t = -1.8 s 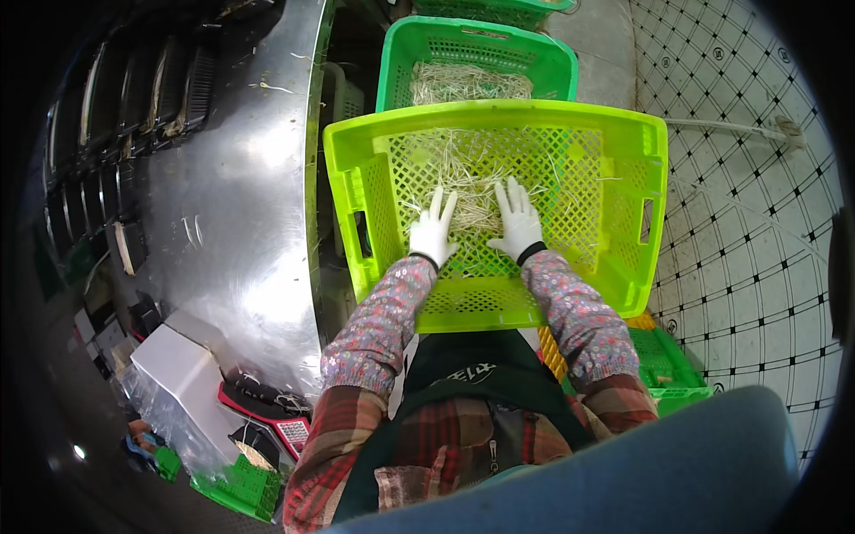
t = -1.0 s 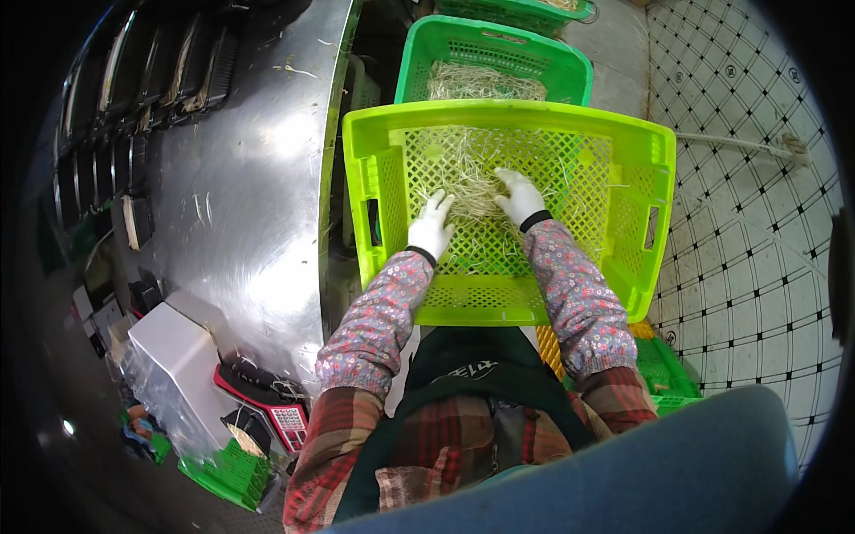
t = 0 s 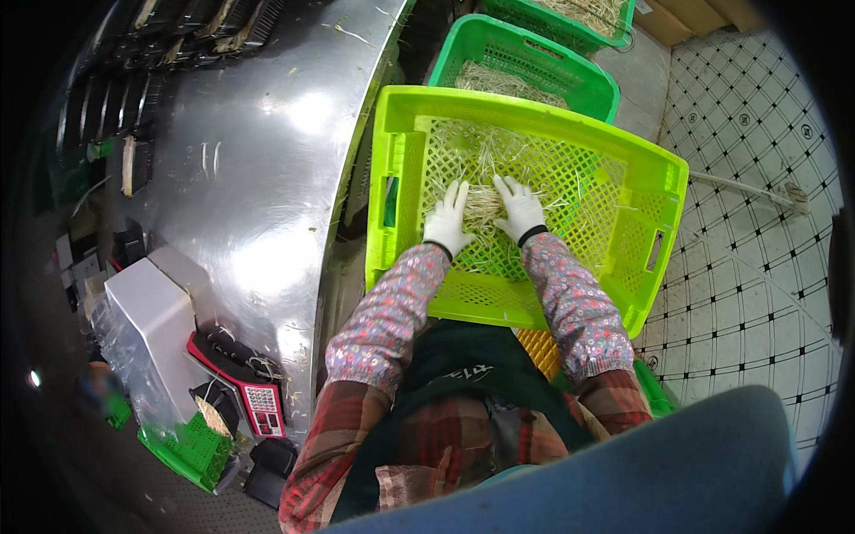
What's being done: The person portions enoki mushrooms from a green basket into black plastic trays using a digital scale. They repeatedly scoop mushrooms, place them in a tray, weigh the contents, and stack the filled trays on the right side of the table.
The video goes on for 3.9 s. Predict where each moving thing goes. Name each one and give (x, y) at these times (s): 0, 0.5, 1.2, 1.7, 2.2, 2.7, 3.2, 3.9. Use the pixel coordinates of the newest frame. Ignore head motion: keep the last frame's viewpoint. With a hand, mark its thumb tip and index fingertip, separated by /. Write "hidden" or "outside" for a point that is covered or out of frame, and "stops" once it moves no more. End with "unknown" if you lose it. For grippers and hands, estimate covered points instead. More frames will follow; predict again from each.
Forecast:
small handful of enoki mushrooms: (482, 204) (479, 215) (481, 198) (349, 251) (199, 326) (209, 396) hidden hidden
left hand: (471, 236)/(463, 182) (459, 223)/(465, 216) (440, 284)/(439, 267) (372, 352)/(368, 337) (265, 430)/(255, 423) (252, 455)/(242, 454) (212, 414)/(197, 411) (222, 418)/(206, 419)
right hand: (499, 220)/(498, 177) (529, 189)/(530, 183) (491, 206)/(492, 194) (521, 172)/(525, 173) (207, 329)/(202, 320) (214, 395)/(198, 393) (211, 377)/(196, 369) (199, 337)/(187, 327)

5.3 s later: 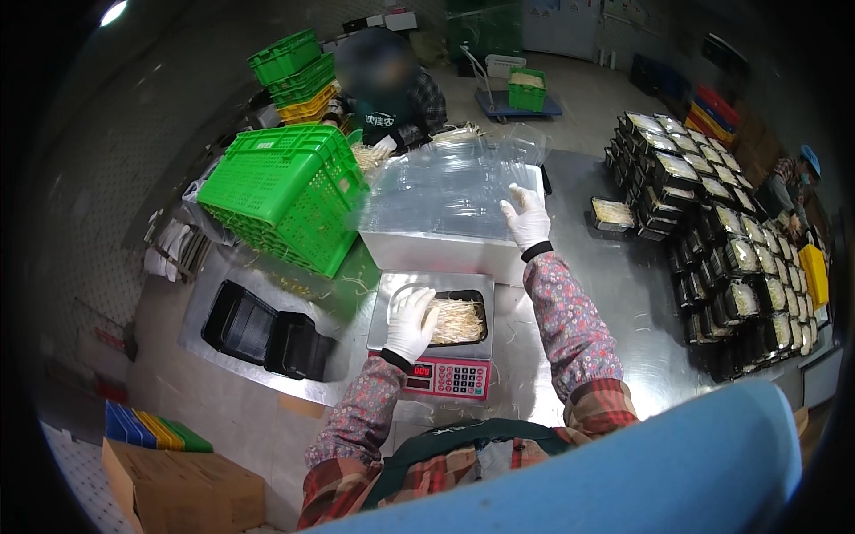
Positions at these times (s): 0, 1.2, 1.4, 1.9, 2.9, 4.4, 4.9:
black tray filled with enoki mushrooms: (452, 320) (452, 320) (452, 320) (452, 320) (441, 322) (569, 330) (753, 295)
clear plastic tray lid: (521, 154) (522, 155) (532, 184) (445, 311) (443, 318) (563, 328) (754, 293)
left hand: (435, 311)/(432, 293) (369, 324)/(368, 310) (344, 315)/(340, 292) (411, 296)/(407, 281) (408, 340)/(410, 340) (491, 325)/(498, 344) (496, 315)/(503, 328)
right hand: (503, 203)/(514, 187) (547, 160)/(550, 154) (562, 177)/(556, 167) (478, 291)/(482, 287) (478, 330)/(485, 332) (585, 335)/(582, 334) (755, 304)/(752, 307)

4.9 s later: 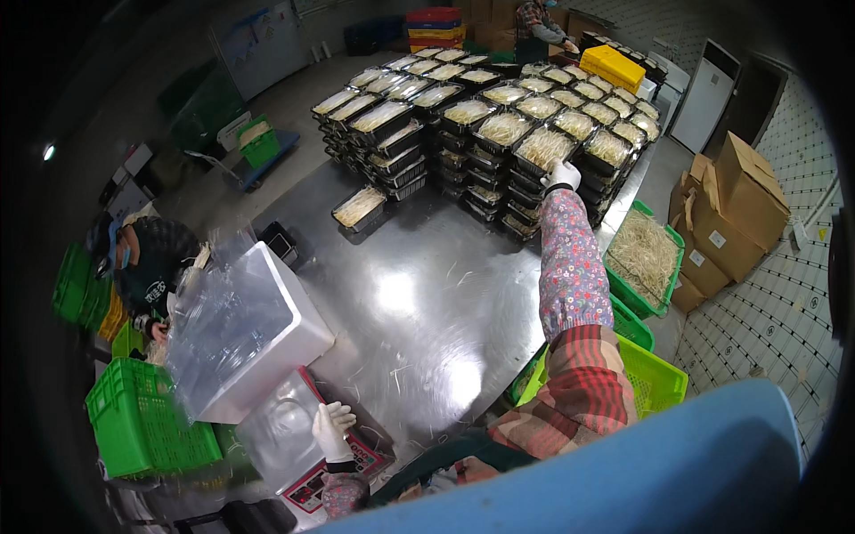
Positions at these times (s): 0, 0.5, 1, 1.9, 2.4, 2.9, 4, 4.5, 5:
lime green perforated basket: (644, 380) (644, 380) (644, 380) (644, 380) (644, 380) (618, 393) (628, 307) stops
empty black plastic tray: (249, 530) (249, 530) (253, 532) (293, 420) (298, 425) (298, 425) hidden hidden hidden
large bundle of enoki mushrooms: hidden hidden hidden hidden outside outside outside outside (628, 522)
left hand: (318, 405)/(336, 405) (299, 461)/(293, 457) outside (300, 454)/(298, 447) (435, 468)/(436, 451) (522, 468)/(524, 453) (599, 445)/(600, 432) (644, 507)/(642, 495) (637, 495)/(621, 479)
right hand: (553, 156)/(553, 159) (491, 299)/(485, 297) (405, 336)/(400, 333) (435, 440)/(432, 415) (507, 470)/(511, 454) (579, 425)/(573, 424) (586, 484)/(587, 475) outside outside

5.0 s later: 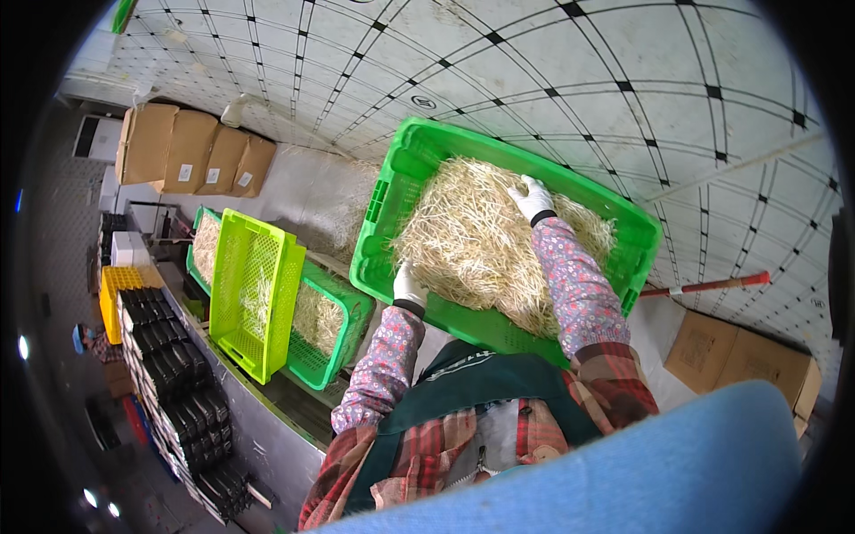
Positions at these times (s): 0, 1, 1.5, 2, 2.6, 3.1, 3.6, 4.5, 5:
large bundle of enoki mushrooms: (468, 234) (474, 231) (476, 230) (458, 234) (448, 241) (441, 234) (427, 245) (271, 494) (307, 495)
left hand: (408, 253)/(408, 263) (477, 178)/(477, 168) (459, 203)/(457, 203) (424, 237)/(407, 230) (422, 251)/(428, 245) (420, 249)/(429, 237) (410, 278)/(429, 252) (298, 499)/(278, 477) (340, 501)/(334, 486)
right hand: (509, 191)/(524, 176) (473, 218)/(502, 202) (488, 202)/(496, 190) (457, 178)/(471, 191) (442, 208)/(460, 200) (434, 239)/(452, 217) (426, 277)/(445, 240) (284, 509)/(261, 503) (331, 496)/(317, 502)

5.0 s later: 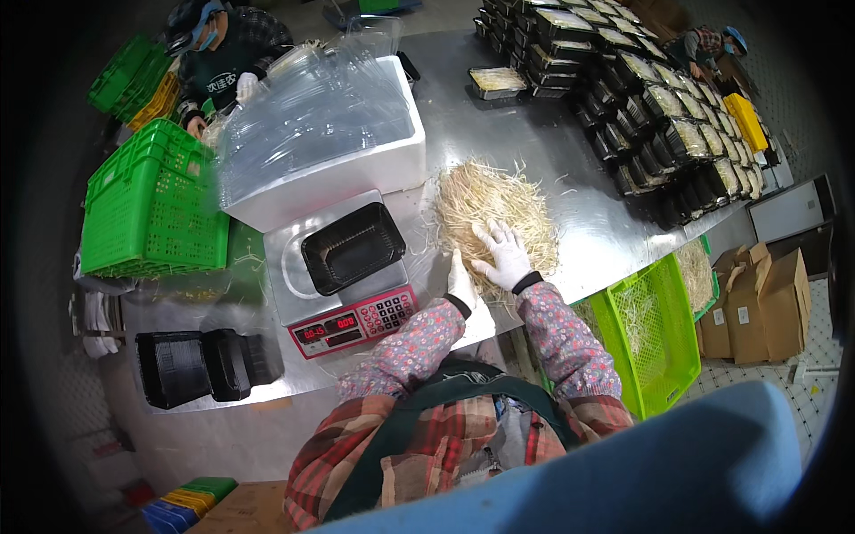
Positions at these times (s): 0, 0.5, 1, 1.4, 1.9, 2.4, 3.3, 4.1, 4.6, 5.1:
large bundle of enoki mushrooms: (494, 220) (498, 210) (503, 186) (489, 173) (507, 175) (499, 193) (499, 193) (504, 194) (504, 194) (503, 201)
left hand: (454, 248)/(473, 244) (462, 219)/(484, 213) (458, 258)/(455, 257) (453, 274)/(454, 270) (455, 274)/(459, 272) (465, 270)/(466, 267) (464, 277)/(466, 272) (458, 282)/(459, 278) (463, 306)/(465, 301) (503, 244)/(500, 238)
right hand: (476, 262)/(477, 227) (558, 253)/(563, 236) (529, 241)/(522, 183) (515, 200)/(503, 159) (544, 176)/(540, 164) (527, 234)/(524, 199) (508, 250)/(507, 232) (574, 285)/(576, 261) (505, 264)/(496, 246) (510, 242)/(511, 234)

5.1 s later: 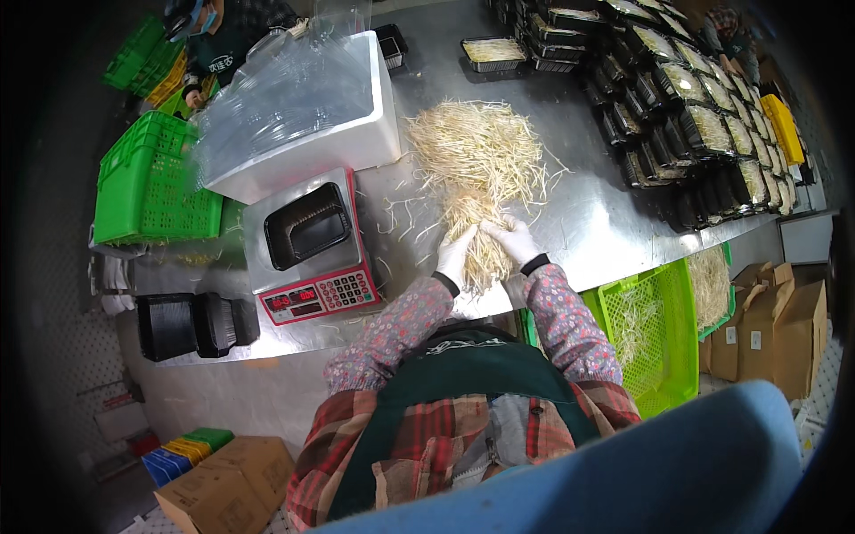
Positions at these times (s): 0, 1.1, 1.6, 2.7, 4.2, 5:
large bundle of enoki mushrooms: (476, 180) (479, 197) (479, 201) (477, 206) (475, 211) (474, 187)
left hand: (474, 227)/(475, 220) (447, 246)/(447, 236) (413, 254)/(419, 245) (408, 284)/(394, 255) (408, 261)/(400, 245) (463, 256)/(458, 243)
right hand: (483, 226)/(489, 216) (521, 232)/(524, 221) (558, 232)/(555, 230) (557, 234)/(564, 223) (541, 231)/(561, 222) (483, 216)/(489, 187)

